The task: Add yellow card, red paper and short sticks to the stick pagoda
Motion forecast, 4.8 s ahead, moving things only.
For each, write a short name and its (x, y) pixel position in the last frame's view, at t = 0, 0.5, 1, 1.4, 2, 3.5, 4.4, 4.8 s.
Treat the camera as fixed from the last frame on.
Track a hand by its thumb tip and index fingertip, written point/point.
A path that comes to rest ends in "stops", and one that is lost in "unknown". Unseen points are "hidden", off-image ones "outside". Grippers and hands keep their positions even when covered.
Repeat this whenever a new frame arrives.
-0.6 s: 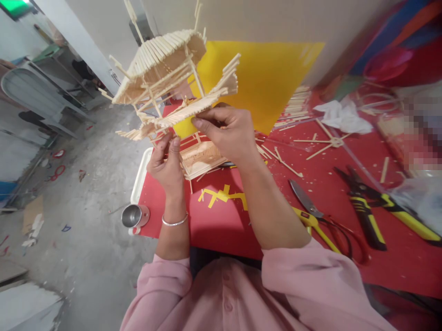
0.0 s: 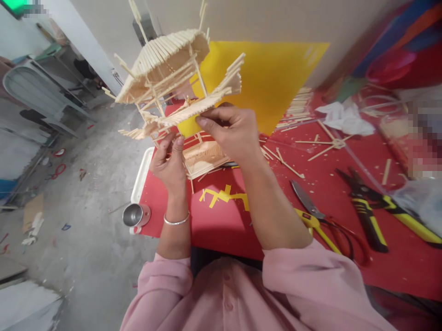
wooden stick pagoda: (180, 109) (180, 109) (180, 109) (180, 109) (180, 109) (174, 123) (176, 123) (179, 123)
small yellow card piece: (189, 126) (189, 126) (189, 126) (189, 126) (189, 126) (200, 143) stops
left hand: (180, 136)/(176, 132) (179, 136)/(176, 133) (180, 136)/(177, 134) (180, 137)/(176, 134) (180, 136)/(177, 135) (186, 146)/(185, 145) (190, 146)/(190, 145) (192, 148)/(191, 146)
right hand: (194, 119)/(195, 121) (196, 120)/(196, 120) (196, 120)/(196, 120) (197, 121)/(196, 120) (197, 121)/(196, 119) (203, 135)/(225, 142) (200, 137)/(230, 145) (204, 137)/(233, 146)

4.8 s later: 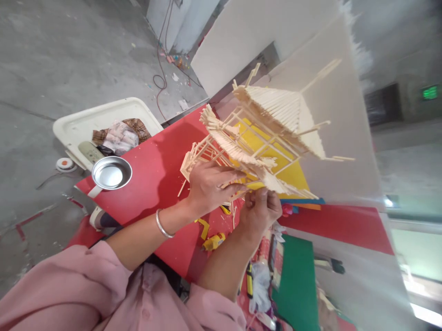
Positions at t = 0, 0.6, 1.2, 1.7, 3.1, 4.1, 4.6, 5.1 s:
right hand: (263, 186)/(258, 201) (262, 186)/(258, 200) (260, 187)/(255, 194) (257, 185)/(251, 186) stops

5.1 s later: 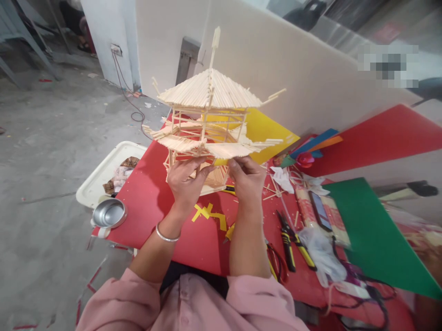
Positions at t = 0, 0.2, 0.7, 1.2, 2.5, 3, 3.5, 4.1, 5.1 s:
wooden stick pagoda: (207, 135) (207, 135) (204, 132) (201, 130) (200, 132) (202, 131) (203, 128) (208, 126) (230, 135)
small yellow card piece: (220, 162) (221, 162) (219, 159) (218, 150) (213, 143) (210, 143) (207, 139) (207, 134) (227, 142)
left hand: (212, 165)/(207, 159) (212, 164)/(207, 160) (211, 162)/(206, 157) (208, 155)/(202, 151) (201, 151)/(195, 144) (200, 147)/(192, 143) (200, 145)/(189, 139) (201, 142)/(190, 131) (221, 149)/(211, 139)
right hand: (228, 160)/(227, 162) (228, 160)/(228, 163) (227, 158)/(226, 159) (232, 149)/(228, 147) (247, 149)/(242, 144) (279, 130)/(271, 139) (285, 124)/(284, 123) (226, 152)/(228, 135) (237, 152)/(238, 151)

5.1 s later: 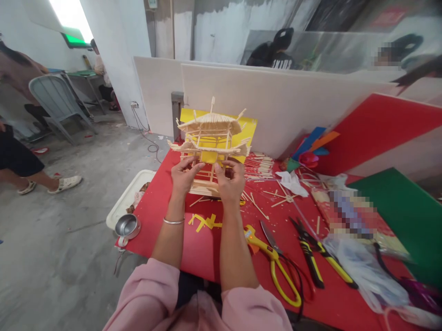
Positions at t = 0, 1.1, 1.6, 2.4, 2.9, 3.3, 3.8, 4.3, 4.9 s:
right hand: (217, 164)/(222, 163) (214, 164)/(218, 165) (218, 164)/(219, 164) (219, 171)/(213, 159) (217, 173)/(208, 167) (242, 175)/(236, 170) (231, 170)/(229, 164) (218, 166)/(219, 158) (233, 170)/(228, 165)

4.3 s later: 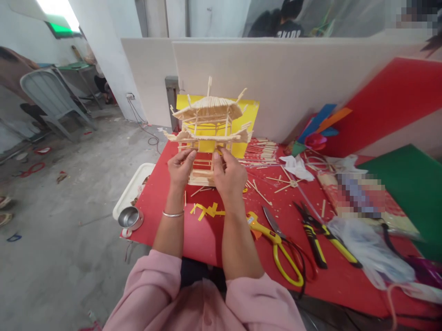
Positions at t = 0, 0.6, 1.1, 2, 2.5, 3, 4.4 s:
left hand: (196, 151)/(195, 149) (195, 153)/(194, 152) (192, 153)/(193, 155) (199, 155)/(192, 164) (199, 155)/(192, 164) (197, 156)/(192, 164) (180, 153)/(180, 151)
right hand: (216, 154)/(217, 146) (231, 158)/(227, 152) (227, 161)/(223, 157) (218, 157)/(226, 157) (217, 157)/(223, 160) (218, 162)/(223, 161) (220, 165)/(221, 160)

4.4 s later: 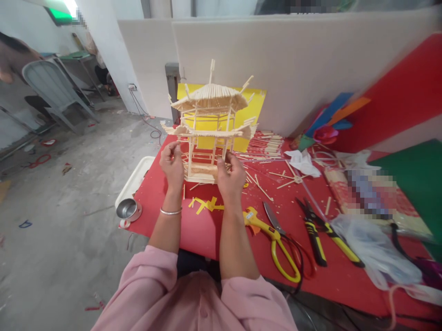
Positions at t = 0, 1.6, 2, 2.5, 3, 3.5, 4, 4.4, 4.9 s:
right hand: (219, 158)/(221, 153) (218, 165)/(219, 159) (220, 169)/(221, 160) (223, 180)/(216, 165) (208, 183)/(202, 172) (280, 236)/(274, 224) (291, 250)/(292, 236) (287, 250)/(290, 238) (284, 252)/(282, 245)

